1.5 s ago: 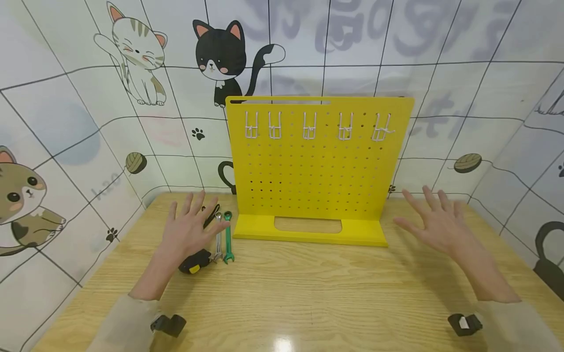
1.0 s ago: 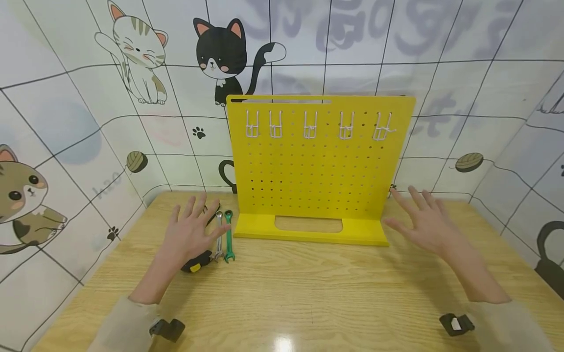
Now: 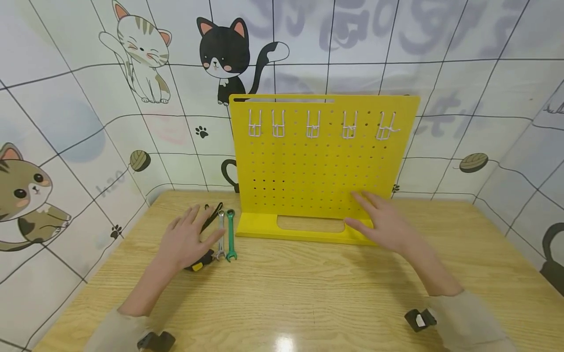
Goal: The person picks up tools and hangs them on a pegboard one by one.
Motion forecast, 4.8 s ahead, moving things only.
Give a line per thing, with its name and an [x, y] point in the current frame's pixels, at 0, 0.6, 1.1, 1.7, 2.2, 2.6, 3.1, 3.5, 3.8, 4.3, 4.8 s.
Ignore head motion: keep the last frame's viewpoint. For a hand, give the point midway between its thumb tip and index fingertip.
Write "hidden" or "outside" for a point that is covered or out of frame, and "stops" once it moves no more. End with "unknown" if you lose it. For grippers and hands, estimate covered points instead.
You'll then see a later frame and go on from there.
black tape measure: [200, 259] [200, 259] [200, 259] [199, 253] [202, 254] [205, 255] [206, 254] [205, 253] [206, 253] [207, 253] [212, 253]
left hand: [220, 219] [212, 224] [208, 237] [207, 255] [209, 256] [212, 256] [215, 255] [215, 255] [215, 254] [216, 252] [221, 253]

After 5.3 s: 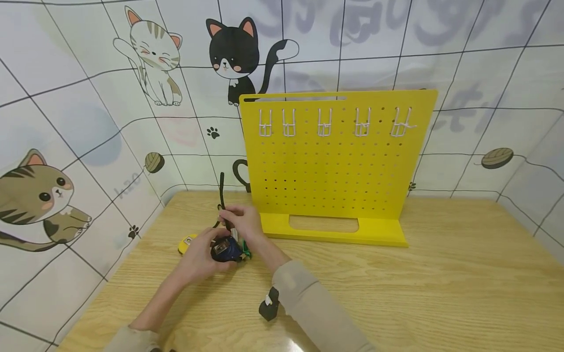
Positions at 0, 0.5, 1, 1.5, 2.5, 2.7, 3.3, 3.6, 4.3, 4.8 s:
black tape measure: [226, 249] [233, 243] [241, 233] [252, 226] [266, 209] [267, 208] [268, 204] [269, 204] [270, 201] [272, 200]
left hand: [236, 250] [243, 241] [250, 232] [260, 225] [276, 209] [277, 207] [277, 203] stops
right hand: [223, 211] [230, 202] [238, 191] [250, 181] [263, 163] [264, 162] [265, 160] [265, 161] [270, 163] [272, 166]

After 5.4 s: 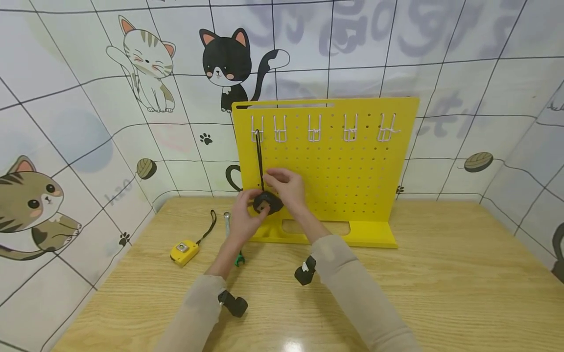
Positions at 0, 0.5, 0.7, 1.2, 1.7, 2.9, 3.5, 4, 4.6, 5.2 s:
yellow tape measure: [184, 252] [184, 252] [184, 252] [184, 252] [184, 252] hidden [187, 247] [189, 249] [197, 249] [204, 252]
left hand: [269, 200] [264, 200] [264, 202] [261, 207] [248, 214] [206, 230] [197, 242] [198, 249] [207, 249] [214, 251]
right hand: [268, 173] [274, 177] [276, 179] [278, 192] [274, 204] [255, 220] [246, 222] [228, 230] [218, 236] [221, 227]

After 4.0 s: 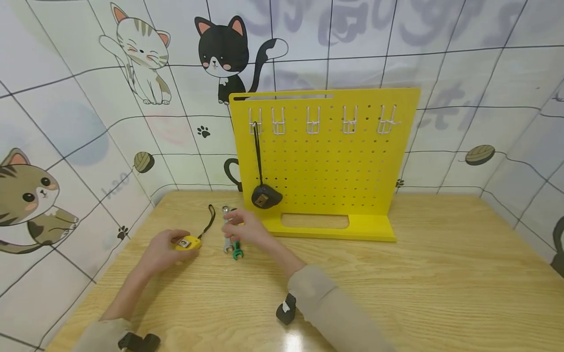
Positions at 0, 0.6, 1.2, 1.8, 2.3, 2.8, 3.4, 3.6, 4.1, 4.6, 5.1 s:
yellow tape measure: [187, 243] [195, 243] [202, 247] [205, 244] [214, 236] [223, 229] [237, 220] [241, 217] [254, 208] [269, 199] [274, 195]
left hand: [197, 244] [205, 243] [212, 245] [216, 243] [223, 235] [233, 228] [247, 217] [252, 214] [263, 206] [278, 196] [282, 191]
right hand: [226, 224] [216, 231] [220, 222] [220, 215] [227, 205] [238, 196] [250, 184] [255, 180] [266, 169] [280, 157] [284, 150]

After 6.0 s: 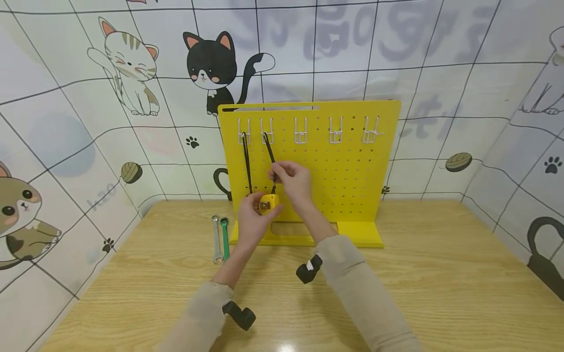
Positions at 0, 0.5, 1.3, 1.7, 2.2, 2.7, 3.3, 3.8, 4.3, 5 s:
left hand: [278, 201] [279, 201] [279, 200] [278, 201] [273, 202] [268, 208] [251, 219] [232, 229] [221, 242] [215, 254]
right hand: [275, 164] [272, 169] [271, 173] [274, 176] [278, 177] [284, 184] [285, 198] [275, 215] [265, 215] [246, 223]

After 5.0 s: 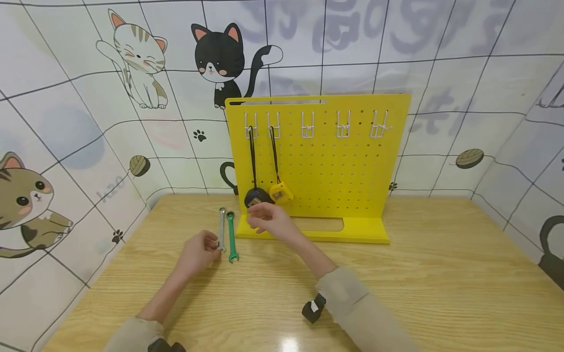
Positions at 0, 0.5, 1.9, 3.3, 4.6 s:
silver wrench: [221, 231] [221, 232] [229, 232] [239, 202] [296, 184]
left hand: [221, 248] [217, 249] [231, 252] [251, 233] [304, 214]
right hand: [252, 217] [242, 224] [227, 238] [242, 206] [297, 184]

